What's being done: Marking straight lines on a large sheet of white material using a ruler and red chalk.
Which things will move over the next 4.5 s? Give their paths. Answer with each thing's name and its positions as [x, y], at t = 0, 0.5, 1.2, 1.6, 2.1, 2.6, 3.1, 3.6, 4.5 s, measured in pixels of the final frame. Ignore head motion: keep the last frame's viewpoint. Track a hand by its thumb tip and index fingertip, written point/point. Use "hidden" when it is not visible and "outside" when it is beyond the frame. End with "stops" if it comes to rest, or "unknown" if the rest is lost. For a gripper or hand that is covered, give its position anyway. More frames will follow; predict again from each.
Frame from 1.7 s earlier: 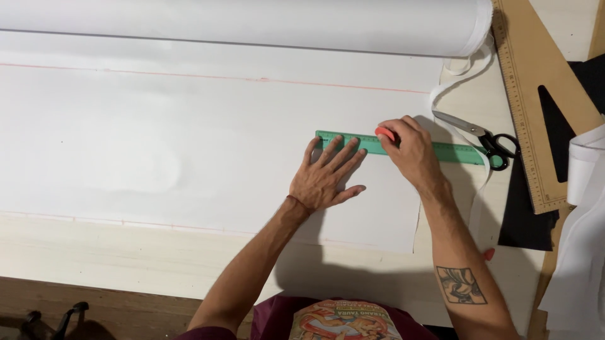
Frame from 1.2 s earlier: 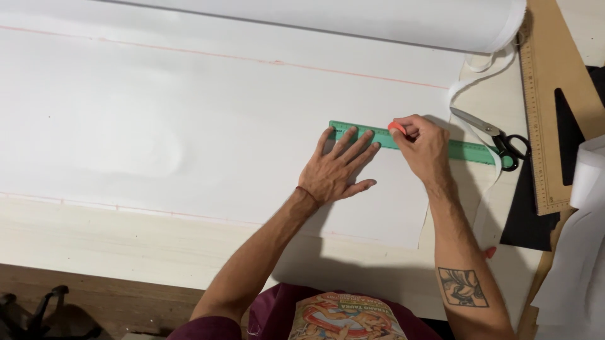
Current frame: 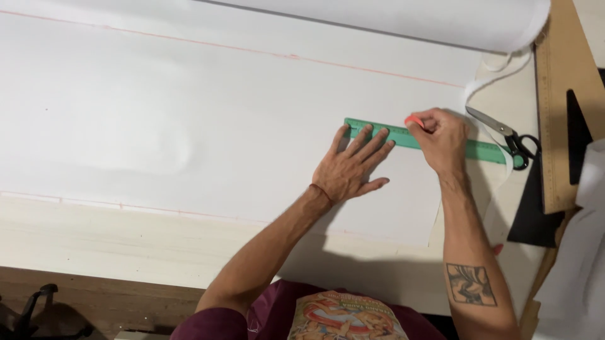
green ruler: [435, 144] [434, 143] [431, 145] [425, 144] [423, 142] [424, 143] [430, 146] [441, 153] [384, 152]
red tailor's chalk: [414, 120] [413, 120] [365, 113] [352, 114] [354, 110] [356, 111] [464, 127] [461, 192] [413, 177]
left hand: [390, 181]/[392, 143] [389, 180]/[391, 143] [385, 189]/[386, 147] [383, 194]/[386, 143] [380, 194]/[383, 145] [381, 195]/[383, 146] [381, 197]/[383, 144] [383, 201]/[388, 150] [327, 202]/[330, 153]
right hand: [407, 125]/[411, 117] [408, 123]/[412, 118] [360, 118]/[365, 115] [348, 120]/[355, 113] [351, 114]/[357, 109] [350, 114]/[356, 110] [467, 127]/[463, 130] [464, 195]/[464, 187] [410, 177]/[415, 176]

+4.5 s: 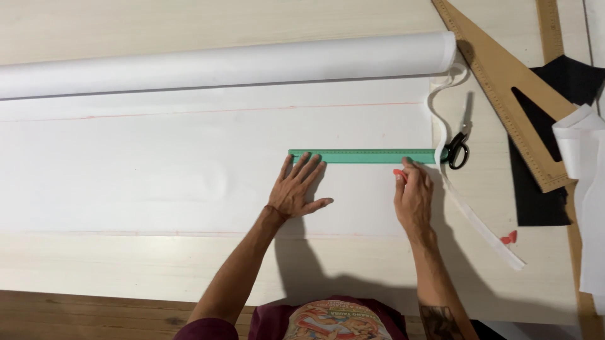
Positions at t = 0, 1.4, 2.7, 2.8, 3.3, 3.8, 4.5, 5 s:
green ruler: [368, 156] [325, 146] [325, 144] [324, 144] [318, 143] [312, 142] stops
red tailor's chalk: [399, 174] [344, 166] [345, 164] [344, 163] [299, 139] [295, 136] stops
left hand: [330, 203]/[325, 163] [289, 193]/[285, 153] [290, 190]/[285, 151] [289, 190]/[284, 151] [285, 188]/[281, 151] stops
right hand: [396, 174]/[401, 173] [341, 167]/[346, 167] [342, 165]/[347, 165] [342, 165]/[347, 165] [299, 137]/[305, 134] [292, 135]/[299, 135] stops

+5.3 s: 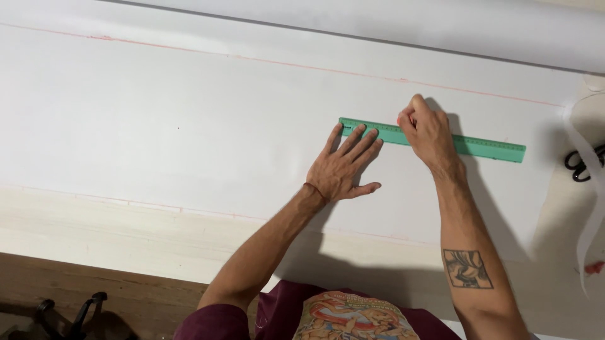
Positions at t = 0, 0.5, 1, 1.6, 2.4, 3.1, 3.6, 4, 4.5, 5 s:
green ruler: [432, 140] [430, 140] [423, 142] [421, 141] [422, 144] [327, 159] [339, 164] [340, 157] [319, 139] [324, 135]
red tailor's chalk: [402, 119] [382, 102] [349, 114] [349, 113] [354, 107] [387, 192] [369, 194] [373, 186] [364, 165] [355, 161]
left hand: [382, 185]/[382, 141] [380, 185]/[379, 141] [378, 186]/[377, 144] [376, 186]/[375, 145] [378, 188]/[377, 148] [284, 200]/[278, 157] [288, 196]/[287, 149] [286, 188]/[292, 146] [276, 182]/[274, 140] [282, 181]/[280, 136]
right hand: [400, 116]/[406, 116] [378, 105]/[381, 96] [345, 115]/[349, 109] [343, 113]/[349, 108] [357, 105]/[363, 102] [392, 192]/[393, 190] [373, 194]/[376, 193] [377, 188]/[382, 177] [364, 166]/[367, 166] [354, 163]/[358, 162]

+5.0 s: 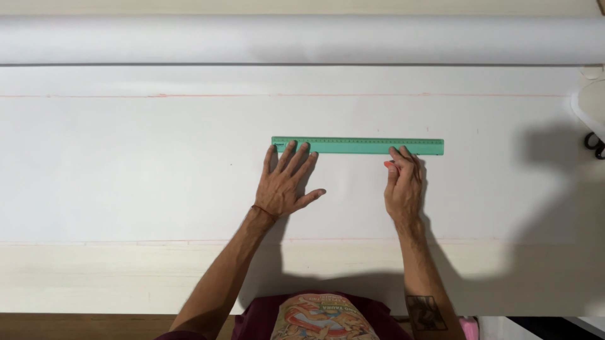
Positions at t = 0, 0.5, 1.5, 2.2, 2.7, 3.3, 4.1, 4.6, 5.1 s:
red tailor's chalk: [389, 164] [395, 161] [396, 160] [343, 127] [331, 131] [332, 129] [330, 127] [335, 112] [283, 128]
left hand: [325, 193]/[317, 153] [332, 190]/[323, 149] [331, 188]/[323, 149] [336, 187]/[324, 148] [335, 186]/[324, 147] [335, 186]/[324, 148] [335, 186]/[324, 148] [336, 187]/[323, 149] [333, 195]/[319, 149]
right hand: [390, 166]/[392, 165] [398, 162]/[397, 163] [399, 161]/[399, 161] [343, 127]/[351, 116] [332, 133]/[334, 128] [332, 129]/[332, 125] [326, 129]/[329, 124] [337, 112]/[337, 105] [282, 131]/[284, 125]

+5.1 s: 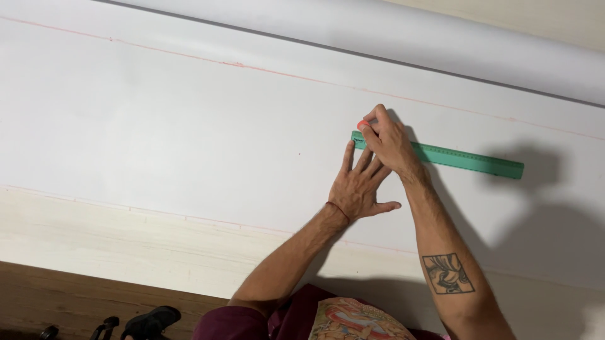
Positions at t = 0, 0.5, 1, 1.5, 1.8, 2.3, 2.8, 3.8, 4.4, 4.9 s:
green ruler: [438, 155] [434, 155] [435, 155] [441, 160] [444, 164] [443, 166] [345, 154] [340, 138] stops
red tailor's chalk: [364, 125] [363, 122] [362, 123] [419, 119] [473, 212] [467, 229] [377, 194] [360, 166] stops
left hand: [403, 205]/[398, 155] [402, 205]/[398, 154] [400, 206]/[397, 155] [404, 208]/[399, 159] [403, 211]/[401, 163] [399, 210]/[398, 163] [302, 197]/[301, 152] [298, 182]/[296, 138] stops
right hand: [363, 128]/[365, 122] [361, 126]/[364, 120] [359, 127]/[362, 120] [421, 125]/[427, 112] [477, 214]/[470, 212] [470, 234]/[464, 231] [375, 197]/[380, 186] [357, 168]/[362, 168] stops

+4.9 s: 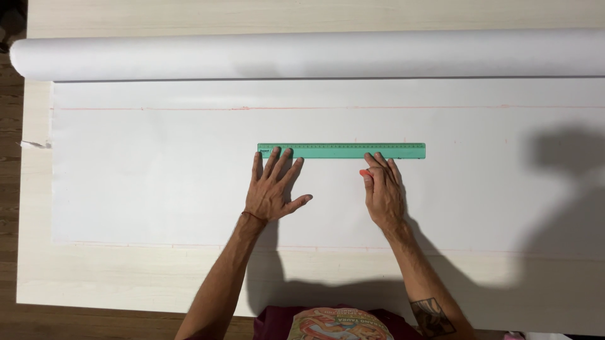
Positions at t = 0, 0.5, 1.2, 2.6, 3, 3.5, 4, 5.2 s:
green ruler: [341, 151] [338, 152] [334, 152] [329, 152] stops
red tailor's chalk: [365, 173] [358, 151] [302, 173] [316, 140] [312, 138] [314, 136] [315, 137] [267, 139]
right hand: [363, 175]/[367, 174] [359, 153]/[358, 154] [301, 177]/[301, 176] [314, 142]/[316, 135] [309, 141]/[312, 135] [309, 139]/[314, 132] [310, 140]/[316, 134] [266, 143]/[269, 136]

